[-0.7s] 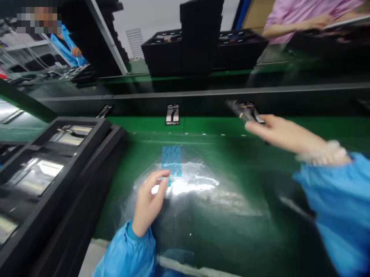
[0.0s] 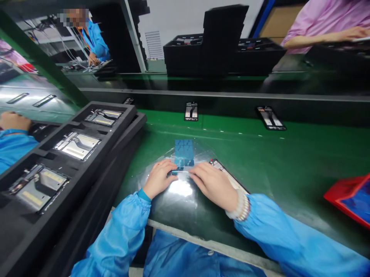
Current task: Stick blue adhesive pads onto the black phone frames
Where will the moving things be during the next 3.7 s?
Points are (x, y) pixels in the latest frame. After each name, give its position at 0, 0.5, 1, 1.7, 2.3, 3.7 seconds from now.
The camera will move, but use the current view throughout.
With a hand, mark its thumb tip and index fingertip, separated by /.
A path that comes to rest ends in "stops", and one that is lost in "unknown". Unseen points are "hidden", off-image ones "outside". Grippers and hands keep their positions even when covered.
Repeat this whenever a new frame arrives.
black phone frame: (229, 177) (229, 177) (229, 177) (226, 183) (226, 208) (226, 209)
small blue adhesive pad: hidden hidden (202, 185) (213, 185) (221, 185) (220, 188)
left hand: (177, 178)/(178, 169) (178, 180)/(178, 167) (196, 181)/(197, 180) (207, 180)/(200, 171) (220, 190)/(218, 172) (216, 185)/(218, 180)
right hand: (192, 176)/(189, 174) (179, 168)/(178, 172) (214, 189)/(209, 195) (225, 194)/(246, 169) (229, 184)/(225, 189) (225, 186)/(222, 191)

